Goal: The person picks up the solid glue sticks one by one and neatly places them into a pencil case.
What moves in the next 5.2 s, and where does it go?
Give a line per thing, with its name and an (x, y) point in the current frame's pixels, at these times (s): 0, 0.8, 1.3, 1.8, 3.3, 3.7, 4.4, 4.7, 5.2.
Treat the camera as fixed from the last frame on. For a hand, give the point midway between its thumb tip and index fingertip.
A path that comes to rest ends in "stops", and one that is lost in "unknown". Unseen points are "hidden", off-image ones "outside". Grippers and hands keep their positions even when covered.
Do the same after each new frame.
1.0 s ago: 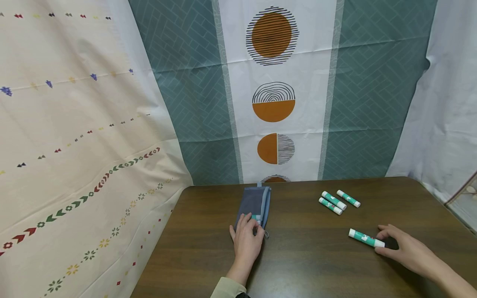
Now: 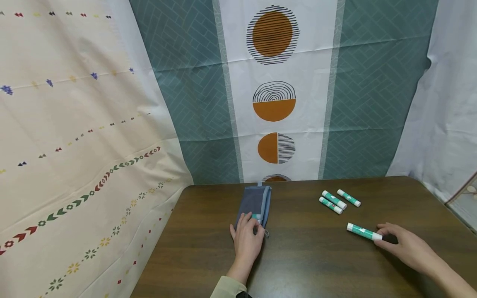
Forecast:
green and white glue stick: (364, 232) (340, 222) (321, 220) (304, 216) (270, 208) (265, 208) (261, 210) (259, 211) (255, 211)
right hand: (373, 239) (348, 229) (329, 225) (309, 221) (276, 211) (271, 211) (269, 211) (268, 211) (264, 211)

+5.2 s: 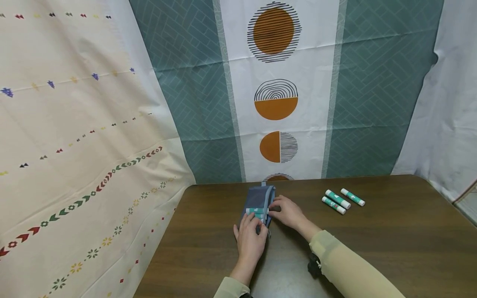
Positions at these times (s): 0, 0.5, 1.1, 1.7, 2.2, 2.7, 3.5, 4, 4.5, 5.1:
right hand: (267, 211) (266, 213) (276, 205) (295, 206) (313, 207) (330, 209) (337, 213) stops

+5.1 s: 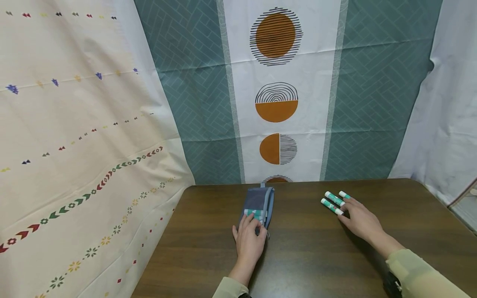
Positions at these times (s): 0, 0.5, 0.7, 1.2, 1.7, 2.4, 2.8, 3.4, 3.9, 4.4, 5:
green and white glue stick: (332, 207) (331, 205) (330, 204) (322, 203) (309, 204) (293, 207) (287, 208) (280, 210) (276, 209) (272, 208) (268, 208)
right hand: (339, 216) (339, 213) (338, 211) (330, 210) (316, 210) (299, 212) (293, 213) (286, 214) (282, 213) (279, 211) (274, 210)

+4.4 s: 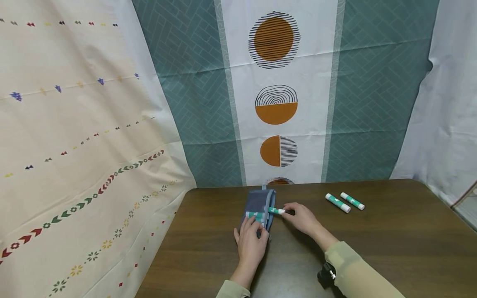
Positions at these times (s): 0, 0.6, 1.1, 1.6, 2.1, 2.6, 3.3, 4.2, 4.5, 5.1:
green and white glue stick: (274, 210) (269, 210) (264, 210) (261, 210) stops
right hand: (280, 213) (275, 212) (271, 211) (268, 211) (268, 212) (269, 210) (289, 204) (325, 201) (333, 203) (343, 207)

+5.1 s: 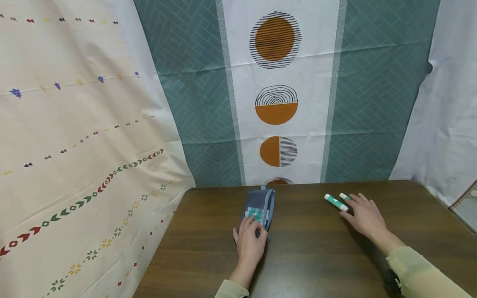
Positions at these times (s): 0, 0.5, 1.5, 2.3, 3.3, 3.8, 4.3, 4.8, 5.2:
green and white glue stick: (336, 203) (336, 203) (336, 203) (325, 199) (301, 200) (288, 202) (278, 203) (271, 204) (266, 205)
right hand: (342, 208) (345, 210) (345, 208) (333, 206) (308, 206) (294, 207) (284, 208) (277, 208) (272, 208)

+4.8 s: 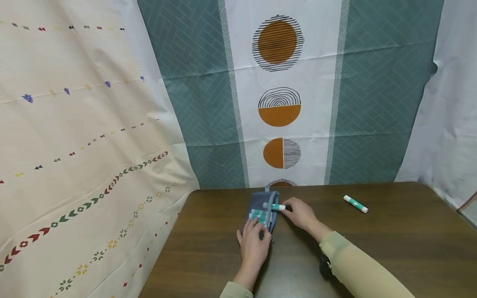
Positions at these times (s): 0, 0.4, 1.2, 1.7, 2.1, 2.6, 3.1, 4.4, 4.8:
green and white glue stick: (274, 206) (269, 207) (266, 207) (264, 208) stops
right hand: (280, 210) (275, 210) (272, 209) (273, 210) (271, 209) (275, 208) (289, 205) (333, 206) (343, 206)

